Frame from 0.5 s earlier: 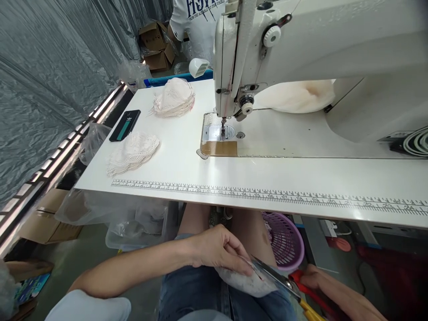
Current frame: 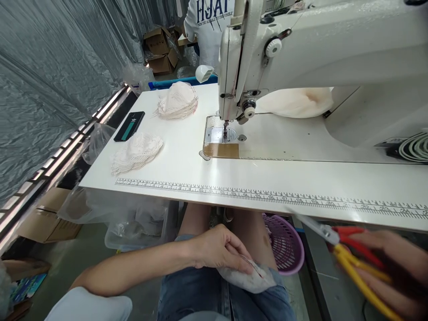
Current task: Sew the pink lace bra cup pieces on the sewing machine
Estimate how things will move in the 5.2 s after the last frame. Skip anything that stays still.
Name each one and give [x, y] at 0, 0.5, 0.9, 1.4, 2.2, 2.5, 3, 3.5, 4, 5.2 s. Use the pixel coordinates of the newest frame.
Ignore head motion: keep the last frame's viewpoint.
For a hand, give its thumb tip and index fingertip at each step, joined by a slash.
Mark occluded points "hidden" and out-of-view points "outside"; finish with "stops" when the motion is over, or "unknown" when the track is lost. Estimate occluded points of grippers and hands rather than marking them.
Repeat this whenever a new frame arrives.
sewn pink lace bra cup: [249, 277] [237, 269] [229, 266] [226, 270] [201, 227] [160, 161] [181, 101] [176, 100] stops
pink lace cup piece: hidden hidden hidden hidden hidden hidden hidden [142, 151] [139, 144] [127, 161]
left hand: [258, 275]/[257, 267] [248, 267]/[246, 260] [232, 275]/[237, 261] [228, 275]/[234, 263] [183, 250]/[196, 237] [126, 160]/[142, 155] [161, 88]/[159, 85] [154, 119]/[158, 115] [147, 142]/[148, 140] [122, 133]/[147, 147]

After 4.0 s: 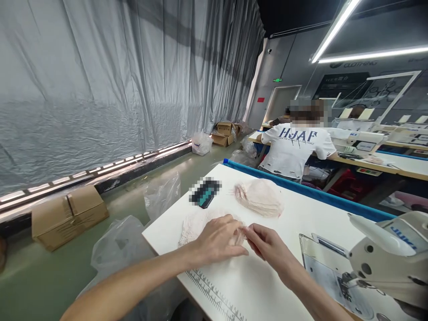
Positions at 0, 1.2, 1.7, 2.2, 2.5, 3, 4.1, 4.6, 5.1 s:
pink lace cup piece: [231, 236] [276, 308] outside [290, 284] outside [289, 305] stops
pink lace cup piece: hidden [291, 310] outside hidden outside outside outside outside outside
left hand: [243, 242]/[242, 237] [314, 295]/[304, 304] unknown
right hand: [243, 224]/[253, 245] [315, 318]/outside unknown

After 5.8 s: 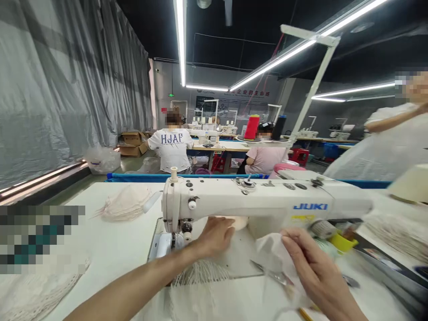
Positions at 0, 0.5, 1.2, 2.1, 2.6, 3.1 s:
sheer mesh cup lining: [278, 263] outside hidden outside hidden [205, 309]
left hand: [234, 231]/[238, 225] outside unknown
right hand: [280, 239]/[276, 245] outside outside outside outside [214, 278]/[224, 296]

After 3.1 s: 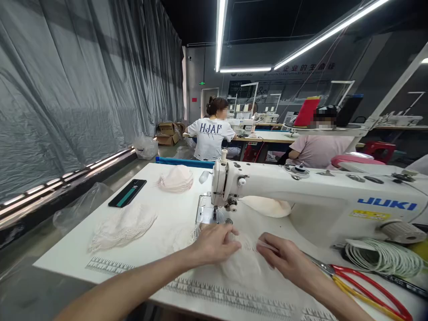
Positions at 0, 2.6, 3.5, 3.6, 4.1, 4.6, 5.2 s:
left hand: [239, 248]/[238, 240] [257, 214]/[263, 217] [251, 213]/[254, 218] [248, 214]/[255, 215] [247, 213]/[255, 212] [252, 214]/[263, 213] [254, 214]/[261, 214]

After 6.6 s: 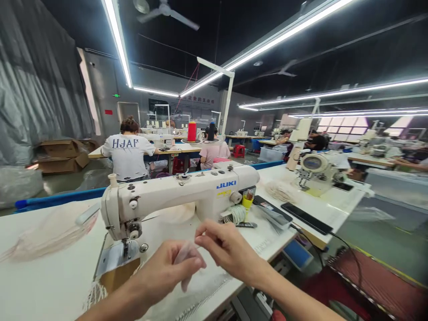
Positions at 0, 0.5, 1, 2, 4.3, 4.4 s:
sheer mesh cup lining: [191, 263] outside outside outside [250, 253] [253, 249]
right hand: [197, 238]/[197, 247] outside outside outside [259, 245]/[258, 261] [262, 231]/[264, 247]

